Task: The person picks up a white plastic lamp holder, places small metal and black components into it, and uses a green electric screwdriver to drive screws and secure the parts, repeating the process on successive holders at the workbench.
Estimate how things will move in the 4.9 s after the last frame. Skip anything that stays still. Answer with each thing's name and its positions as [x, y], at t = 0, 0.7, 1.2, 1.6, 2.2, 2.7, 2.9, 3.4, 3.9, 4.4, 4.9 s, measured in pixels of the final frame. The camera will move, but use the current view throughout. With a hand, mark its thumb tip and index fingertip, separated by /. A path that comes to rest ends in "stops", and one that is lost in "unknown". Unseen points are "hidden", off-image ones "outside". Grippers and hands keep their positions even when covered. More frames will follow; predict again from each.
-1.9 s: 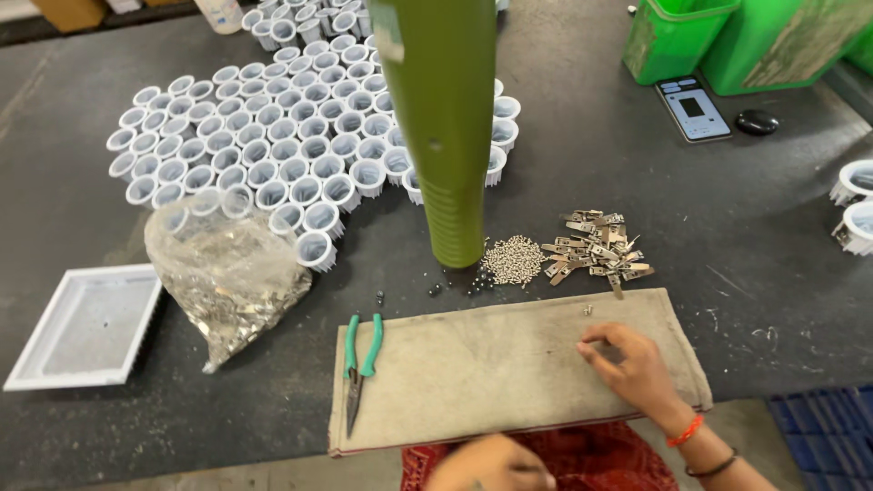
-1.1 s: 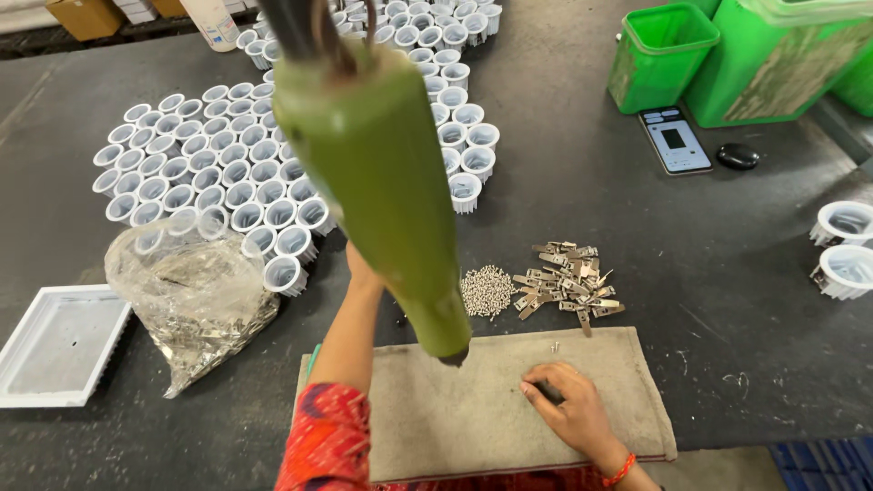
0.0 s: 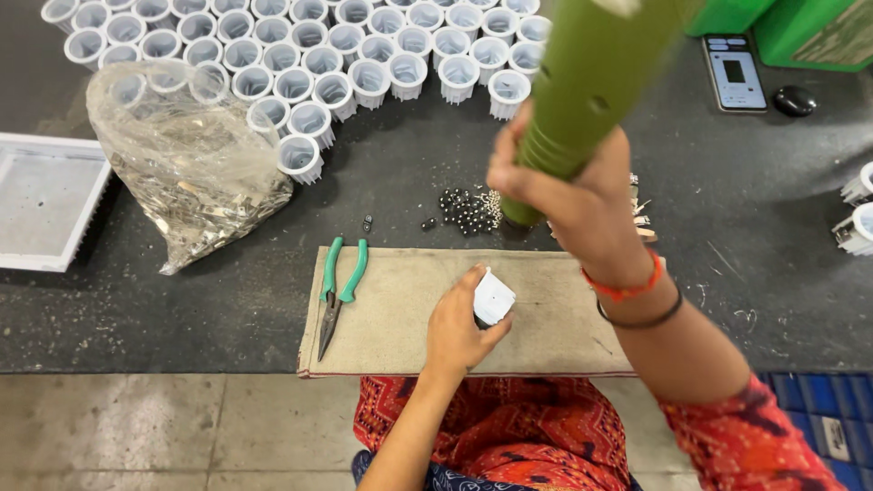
green electric screwdriver: [589, 82] [671, 238] [662, 245] [694, 162] [654, 185] [531, 202] [545, 195] [635, 203] [640, 216] [637, 218] [622, 203]
white plastic lamp holder: [491, 297] [487, 295] [487, 294] [481, 294] [486, 301] [473, 313] [486, 315] [498, 303] stops
left hand: [509, 317]/[479, 265] [515, 320]/[485, 270] [516, 321]/[486, 271] [498, 299]/[473, 268] [509, 314]/[468, 270] [480, 331]/[446, 286] [486, 333]/[449, 289] [517, 322]/[479, 288] [521, 319]/[485, 284] [503, 330]/[486, 284] [433, 220]/[427, 210]
right hand: [496, 171]/[514, 141] [565, 276]/[569, 249] [546, 285]/[559, 254] [570, 242]/[577, 216] [544, 242]/[560, 213] [470, 270]/[488, 260] [481, 266]/[497, 250] [532, 254]/[544, 235] [538, 269]/[549, 240] [533, 266]/[548, 243] [518, 258]/[530, 241]

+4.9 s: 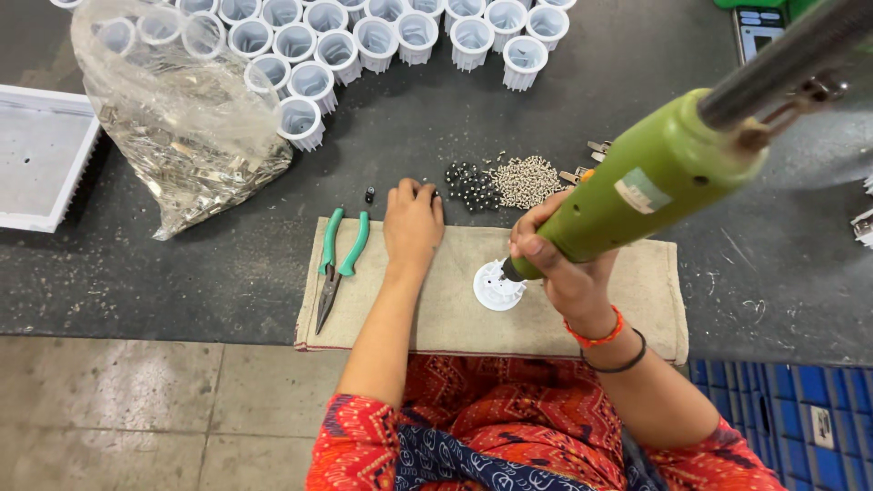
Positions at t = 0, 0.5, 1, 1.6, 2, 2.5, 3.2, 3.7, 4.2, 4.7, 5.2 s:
green electric screwdriver: [641, 184] [474, 218] [512, 182] [644, 177] [631, 180] [630, 188] [640, 180] [651, 188] [667, 182] [672, 181] [665, 187]
small black component: [435, 195] hidden hidden [515, 275] [516, 279] [513, 278] [513, 278] [505, 281] [503, 276] hidden hidden
left hand: [438, 196]/[432, 185] [410, 210]/[402, 202] [422, 241]/[424, 228] [495, 283]/[495, 274] [494, 289]/[498, 280] [495, 288]/[497, 280] [498, 288]/[497, 278] [509, 292]/[497, 273] [516, 304]/[499, 268] stops
right hand: [527, 238]/[540, 221] [444, 274]/[456, 243] [476, 255]/[489, 234] [549, 236]/[564, 211] [536, 237]/[552, 213] [528, 243]/[547, 204] [526, 240]/[545, 211] [533, 245]/[546, 219] [543, 244]/[556, 216] [546, 246]/[556, 217] [536, 242]/[551, 220]

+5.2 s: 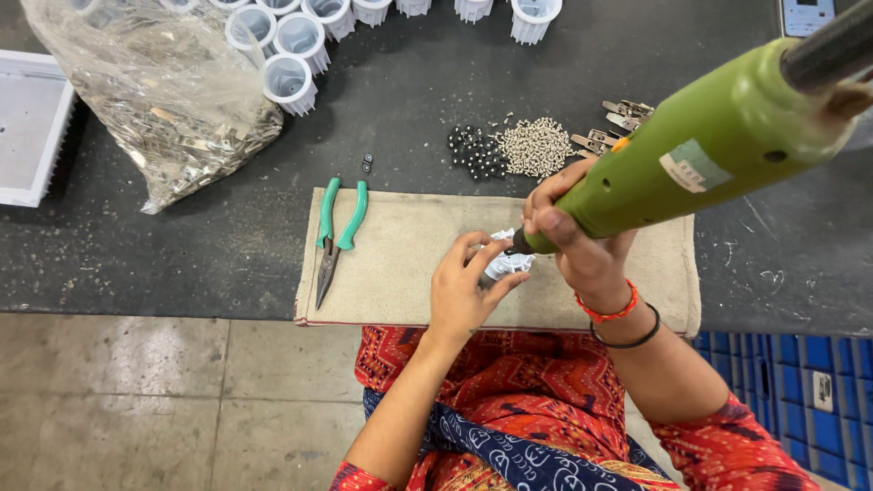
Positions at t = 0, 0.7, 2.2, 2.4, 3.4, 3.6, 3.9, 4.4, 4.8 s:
green electric screwdriver: [686, 150] [674, 136] [762, 5] [691, 18] stops
white plastic lamp holder: [506, 259] [504, 257] [492, 241] [492, 244] [472, 241] [497, 254] stops
left hand: [526, 276]/[507, 243] [526, 276]/[498, 238] [502, 268]/[484, 220] [492, 268]/[491, 223] [493, 256]/[463, 211] [513, 270]/[488, 225] [519, 271]/[491, 230] [521, 270]/[486, 231] [519, 267]/[484, 232]
right hand: [546, 213]/[563, 188] [535, 206]/[556, 184] [587, 206]/[591, 186] [569, 200]/[571, 193] [598, 193]/[594, 193] [599, 178]/[598, 167] [576, 171]/[580, 144] [552, 245]/[553, 232] [546, 249]/[548, 238]

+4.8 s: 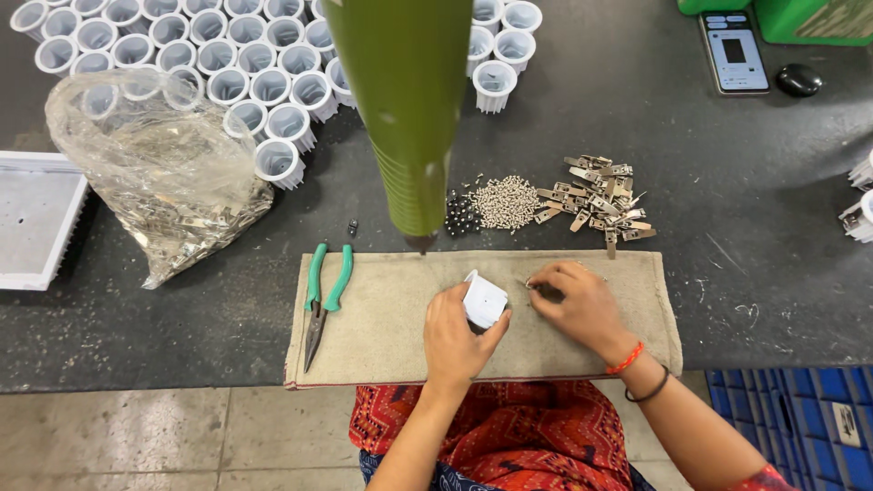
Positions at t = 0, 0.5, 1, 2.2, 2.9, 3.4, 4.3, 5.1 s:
flat metal contact clip: [531, 285] [488, 295] [478, 292] [487, 301] [490, 302] [491, 301] [490, 292] [495, 293]
left hand: [506, 314]/[469, 283] [498, 314]/[468, 270] [499, 315]/[468, 268] [493, 312]/[483, 273] [496, 312]/[485, 274] [496, 309]/[484, 271] stops
right hand: [532, 294]/[533, 283] [494, 312]/[491, 293] [494, 314]/[487, 300] [515, 258]/[513, 249] [511, 238]/[508, 225] [513, 239]/[504, 220] [498, 299]/[499, 292] [498, 292]/[500, 287]

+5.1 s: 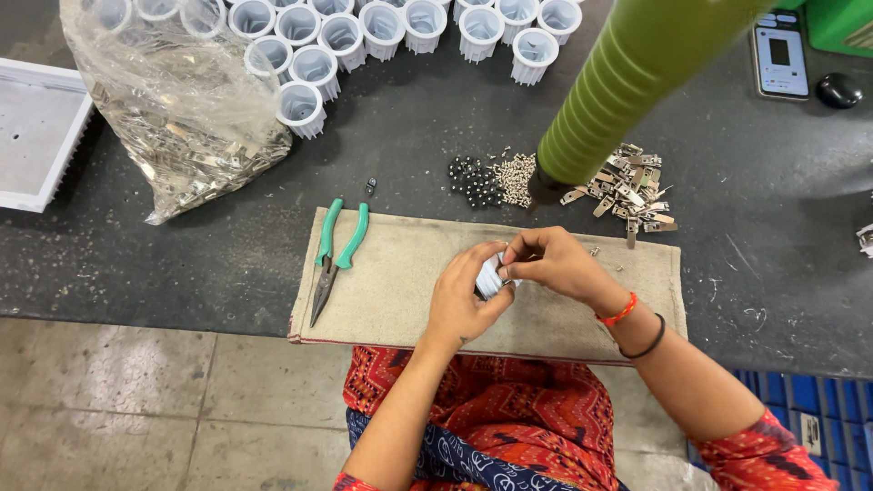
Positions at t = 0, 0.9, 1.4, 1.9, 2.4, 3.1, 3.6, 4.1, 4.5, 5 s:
green electric screwdriver: [641, 55] [704, 107] [699, 196] [696, 202] [695, 200] [677, 126] [682, 71] stops
right hand: [506, 273]/[508, 268] [568, 194]/[616, 107] [582, 227]/[594, 207] [581, 230]/[590, 211] [580, 228]/[592, 211] [557, 225]/[573, 195] [530, 278]/[519, 264] [517, 276]/[512, 268] [511, 262]/[512, 256] [509, 264]/[513, 256]

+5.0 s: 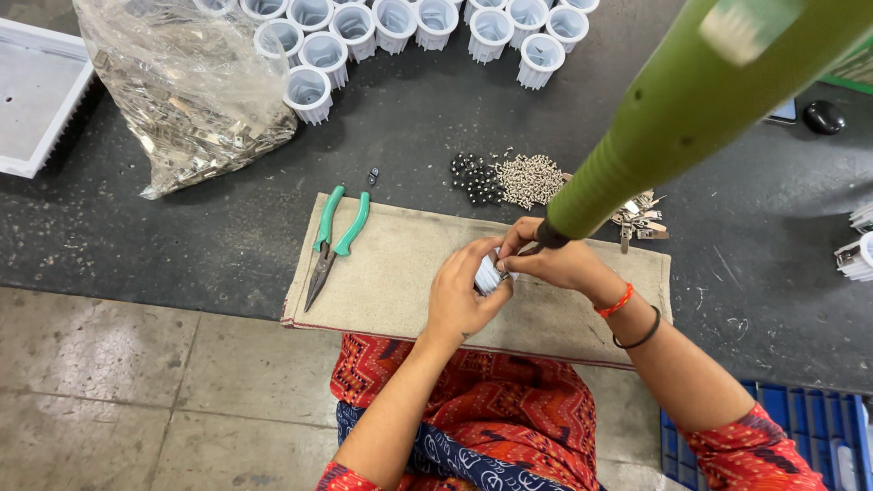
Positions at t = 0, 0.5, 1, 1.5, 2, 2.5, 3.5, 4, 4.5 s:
green electric screwdriver: [703, 89] [703, 89] [703, 89] [653, 59] [711, 180] [698, 191] [683, 262] [665, 178] [690, 132]
white plastic lamp holder: [488, 273] [489, 271] [491, 268] [490, 271] [494, 270] [494, 270] [504, 283] [500, 274] [464, 302]
flat metal contact clip: [499, 266] [499, 265] [497, 269] [497, 271] [500, 272] [500, 270] [512, 280] [510, 272] hidden
left hand: [507, 282]/[497, 240] [504, 280]/[494, 240] [503, 280]/[494, 240] [502, 281]/[491, 242] [508, 280]/[496, 241] [511, 280]/[497, 241] [523, 292]/[507, 248] [519, 283]/[506, 240] [488, 316]/[449, 252]
right hand: [503, 264]/[507, 257] [505, 264]/[504, 258] [540, 194]/[531, 190] [533, 132]/[553, 106] [567, 222]/[587, 205] [564, 225]/[587, 207] [587, 269]/[610, 251] [551, 233]/[569, 203] [567, 224]/[580, 190]

